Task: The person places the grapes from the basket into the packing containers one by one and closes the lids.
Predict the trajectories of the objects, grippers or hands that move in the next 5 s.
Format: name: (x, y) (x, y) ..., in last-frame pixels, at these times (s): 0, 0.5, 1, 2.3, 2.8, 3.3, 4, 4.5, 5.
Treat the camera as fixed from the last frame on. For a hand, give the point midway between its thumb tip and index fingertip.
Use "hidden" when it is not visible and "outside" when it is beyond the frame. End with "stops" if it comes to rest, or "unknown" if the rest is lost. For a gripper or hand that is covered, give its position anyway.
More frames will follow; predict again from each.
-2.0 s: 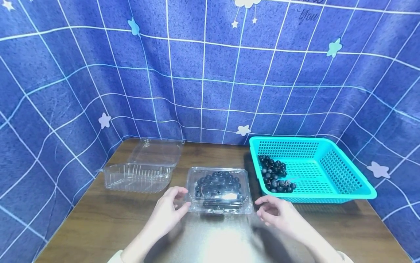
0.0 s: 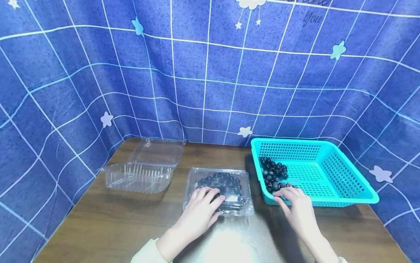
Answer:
closed clear plastic container of grapes: (219, 191) (219, 188) (220, 183) (219, 169) (219, 164) (219, 160) (220, 155) stops
left hand: (218, 206) (218, 201) (218, 195) (217, 179) (218, 174) (218, 168) (219, 162) stops

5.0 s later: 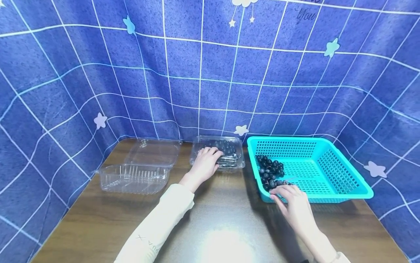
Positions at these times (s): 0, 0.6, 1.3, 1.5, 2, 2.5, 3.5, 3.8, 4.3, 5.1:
left hand: (216, 159) (213, 156) (201, 153) (195, 152) (172, 146) (149, 147) (118, 154) (113, 158) (109, 167) (102, 177)

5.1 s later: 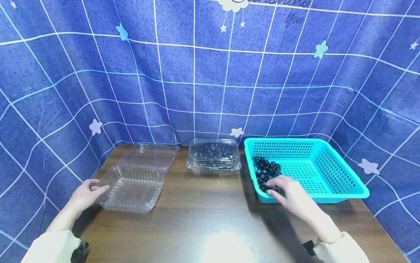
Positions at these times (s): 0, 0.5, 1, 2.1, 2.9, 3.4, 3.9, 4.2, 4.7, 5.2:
clear plastic clamshell container with open lid: (138, 177) (137, 178) (139, 178) (141, 180) (143, 178) (147, 175) (157, 171) (169, 171) (191, 173) (203, 175)
large bunch of dark blue grapes: (265, 180) (265, 180) (265, 180) (269, 183) (270, 184) (273, 183) (274, 181) (277, 179) (277, 173) (276, 164)
left hand: (98, 183) (98, 184) (104, 188) (101, 192) (101, 191) (104, 189) (115, 184) (126, 182) (148, 182) (161, 185)
right hand: (263, 188) (266, 179) (264, 181) (260, 185) (262, 186) (265, 185) (269, 181) (270, 178) (271, 171) (272, 162)

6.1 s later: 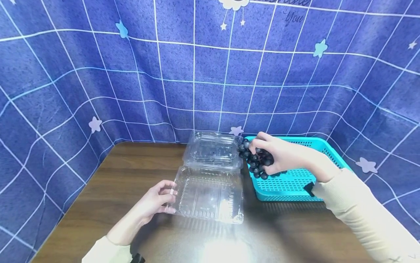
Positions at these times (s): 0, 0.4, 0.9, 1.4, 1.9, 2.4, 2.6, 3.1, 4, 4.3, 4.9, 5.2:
large bunch of dark blue grapes: (259, 159) (247, 163) (235, 174) (220, 188) (211, 200) (207, 205) (206, 205) (206, 205) (212, 205) stops
left hand: (171, 192) (175, 197) (180, 200) stops
right hand: (256, 162) (246, 167) (235, 177) (220, 192) (210, 203) (206, 209) (205, 209) (202, 210) (216, 195) (225, 185) (243, 161) (247, 154)

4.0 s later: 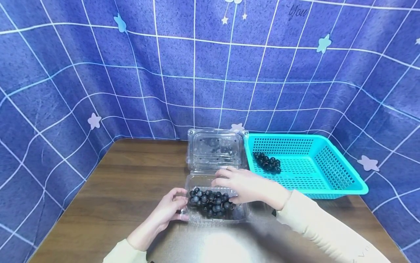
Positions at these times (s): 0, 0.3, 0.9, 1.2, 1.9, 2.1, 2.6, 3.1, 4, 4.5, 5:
small bunch of black grapes: (268, 163) (268, 163) (268, 163) (268, 163) (268, 163) (268, 163) (268, 163) (264, 161) (265, 162) (268, 159) (268, 151)
right hand: (217, 193) (226, 183) (244, 159) (248, 152) (252, 151) (254, 153) (257, 157) (256, 162) (258, 164) (260, 160) (262, 153)

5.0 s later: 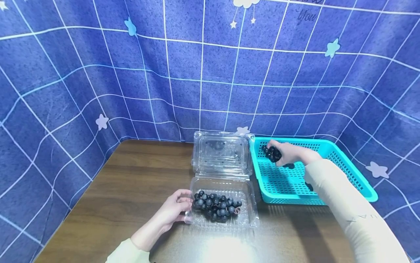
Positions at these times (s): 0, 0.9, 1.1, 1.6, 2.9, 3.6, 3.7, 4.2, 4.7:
small bunch of black grapes: (275, 155) (271, 149) (270, 148) (264, 152) (237, 177) (229, 190) stops
right hand: (268, 157) (263, 150) (262, 150) (256, 155) (229, 178) (223, 191) stops

